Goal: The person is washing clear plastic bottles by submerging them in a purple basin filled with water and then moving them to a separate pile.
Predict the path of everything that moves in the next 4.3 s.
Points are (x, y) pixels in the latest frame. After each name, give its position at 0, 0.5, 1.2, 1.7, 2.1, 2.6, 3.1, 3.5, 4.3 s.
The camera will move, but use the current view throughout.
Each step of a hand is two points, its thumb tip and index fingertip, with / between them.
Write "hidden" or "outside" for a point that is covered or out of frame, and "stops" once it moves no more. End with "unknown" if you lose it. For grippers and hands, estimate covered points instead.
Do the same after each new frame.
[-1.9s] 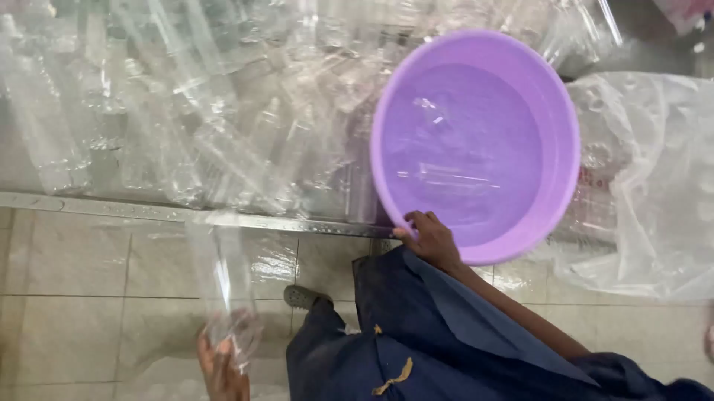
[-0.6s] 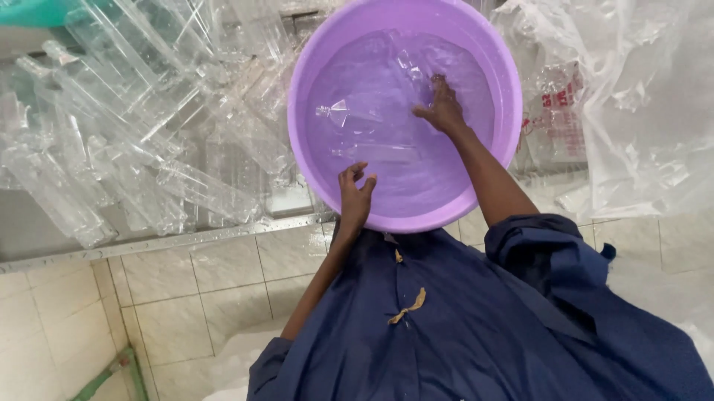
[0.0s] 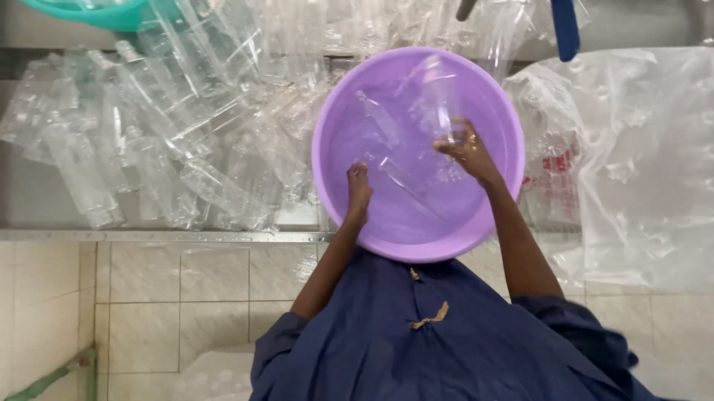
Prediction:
clear plastic bottle: (443, 111) (445, 171) (260, 156) (249, 149) stops
clear plastic bottle: (411, 189) (411, 189) (411, 189) (411, 189) (411, 189) (411, 189) (398, 175) (408, 191) (421, 213)
clear plastic bottle: (382, 118) (382, 118) (382, 118) (382, 118) (382, 118) (382, 118) (431, 156) (479, 172) (476, 209)
left hand: (365, 163)/(359, 164) (388, 105)/(404, 101) (377, 181)/(382, 178) (274, 201)/(216, 200) (244, 165)/(193, 170) (361, 204)/(359, 193) (400, 167)/(389, 176) (408, 181)/(396, 179) (421, 204)/(428, 203)
right hand: (433, 149)/(449, 120) (470, 158)/(408, 185) (246, 185)/(270, 150) (322, 162)/(322, 145) (419, 167)/(422, 155) (409, 171)/(419, 124) (421, 162)/(419, 157) (457, 182)/(453, 168) (461, 218)/(447, 216)

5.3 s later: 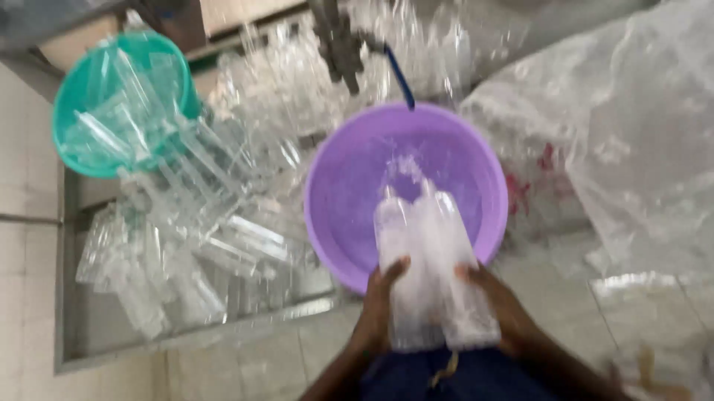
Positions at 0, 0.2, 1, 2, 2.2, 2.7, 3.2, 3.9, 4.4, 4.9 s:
clear plastic bottle: (403, 271) (400, 259) (407, 242) (403, 246) (401, 233) (390, 246) (380, 248) (369, 248) (338, 243) (300, 236)
clear plastic bottle: (455, 267) (448, 255) (452, 244) (447, 246) (440, 235) (432, 249) (434, 245) (436, 233) (423, 218) (369, 216)
left hand: (407, 262)/(419, 254) (402, 249)/(421, 252) (408, 227)/(427, 233) (406, 220)/(399, 225) (409, 234)/(407, 237) (382, 227)/(403, 226) (362, 241)/(364, 226) (344, 229)/(396, 236) (307, 228)/(357, 229) (262, 235)/(312, 217)
right hand: (460, 272)/(443, 260) (453, 256)/(432, 256) (458, 239)/(438, 239) (450, 229)/(432, 241) (456, 226)/(441, 232) (442, 234)/(422, 240) (451, 236)/(413, 237) (439, 221)/(401, 237) (411, 206)/(393, 220) (361, 243)/(347, 203)

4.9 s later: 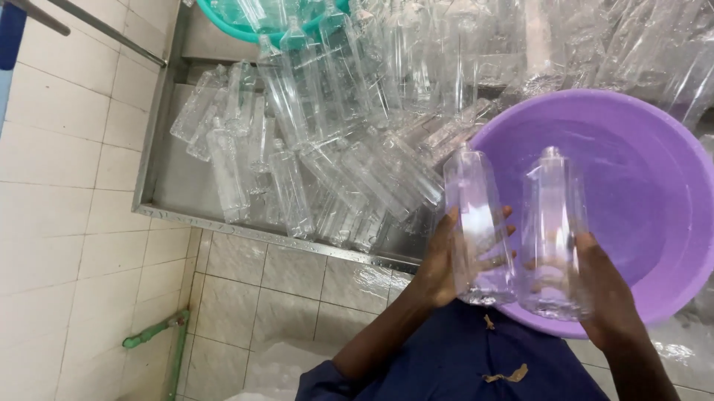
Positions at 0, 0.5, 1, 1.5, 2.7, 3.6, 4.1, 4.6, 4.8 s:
clear plastic bottle: (477, 226) (332, 142) outside outside hidden hidden hidden hidden hidden
clear plastic bottle: (554, 234) (387, 128) outside outside hidden hidden hidden hidden hidden
clear plastic bottle: hidden hidden hidden hidden hidden (694, 285) (547, 200) stops
clear plastic bottle: hidden hidden hidden hidden hidden outside (662, 184) stops
left hand: (450, 211)/(503, 211) (310, 150)/(351, 104) outside outside outside outside outside outside/(660, 207) outside/(676, 218)
right hand: (572, 278)/(581, 225) (464, 220)/(475, 168) (577, 288)/(605, 276) (575, 292)/(596, 284) outside outside outside outside outside

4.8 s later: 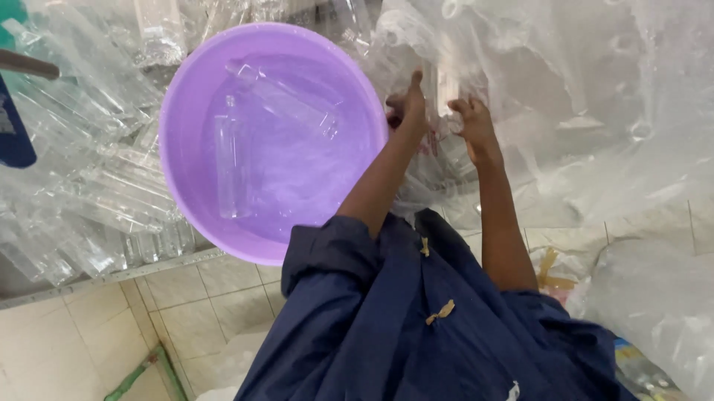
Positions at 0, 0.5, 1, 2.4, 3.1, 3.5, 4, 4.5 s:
clear plastic bottle: (232, 159) (232, 159) (232, 159) (231, 173) (223, 150) (220, 146) (225, 146) (228, 149)
clear plastic bottle: (286, 100) (286, 100) (286, 100) (314, 132) (306, 110) (303, 113) (310, 115) (311, 116)
clear plastic bottle: hidden (358, 161) (241, 153) (269, 181) (258, 155) (253, 150) (258, 150) (260, 150)
clear plastic bottle: (450, 89) (448, 158) (290, 145) (294, 164) (286, 141) (278, 136) (284, 137) (287, 138)
left hand: (420, 67)/(399, 99) (371, 185)/(359, 166) (274, 182)/(220, 167) (298, 189)/(240, 170) (285, 160)/(234, 145) (281, 156)/(230, 141) (285, 158)/(237, 144) (287, 158)/(240, 145)
right hand: (454, 97)/(452, 99) (489, 214)/(460, 171) (306, 186)/(300, 134) (289, 176)/(304, 134) (283, 153)/(286, 114) (276, 150)/(280, 113) (283, 152)/(291, 114) (285, 154)/(293, 115)

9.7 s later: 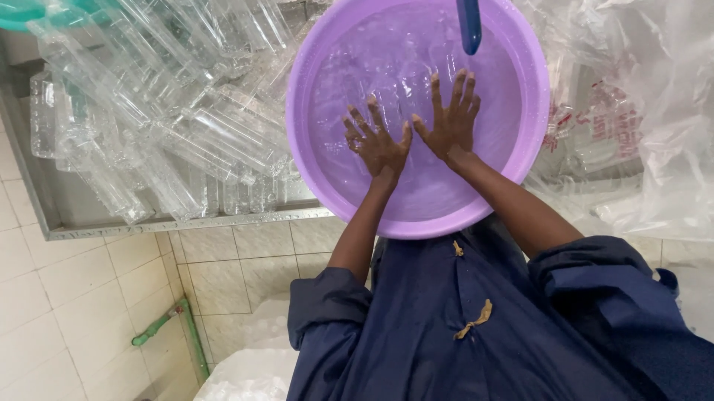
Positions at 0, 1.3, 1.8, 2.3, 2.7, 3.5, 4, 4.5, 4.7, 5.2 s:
clear plastic bottle: (355, 106) (354, 106) (346, 101) (341, 93) (380, 122) (387, 177) (396, 202) (408, 219) (424, 213) (448, 187)
clear plastic bottle: (451, 78) (449, 78) (446, 73) (458, 62) (437, 108) (439, 177) (451, 192) (460, 196) (480, 209) (505, 182)
clear plastic bottle: (386, 106) (386, 108) (385, 108) (388, 126) hidden hidden hidden hidden hidden hidden
clear plastic bottle: (418, 94) (417, 93) (415, 93) (421, 110) hidden hidden hidden hidden hidden hidden
left hand: (408, 121)/(369, 103) (407, 122)/(369, 103) (387, 121)/(356, 100) (348, 110)/(337, 112) (370, 126)/(386, 124) (394, 189)/(387, 160) (400, 207)/(397, 174) (425, 223)/(413, 195) (436, 224)/(430, 192) (466, 202)/(440, 174)
right hand: (410, 114)/(437, 77) (411, 115)/(436, 76) (419, 105)/(452, 67) (447, 82)/(469, 64) (477, 140)/(454, 108) (454, 232)/(446, 184) (485, 237)/(475, 197) (476, 214)/(461, 204) (519, 264)/(492, 215) (501, 228)/(499, 185)

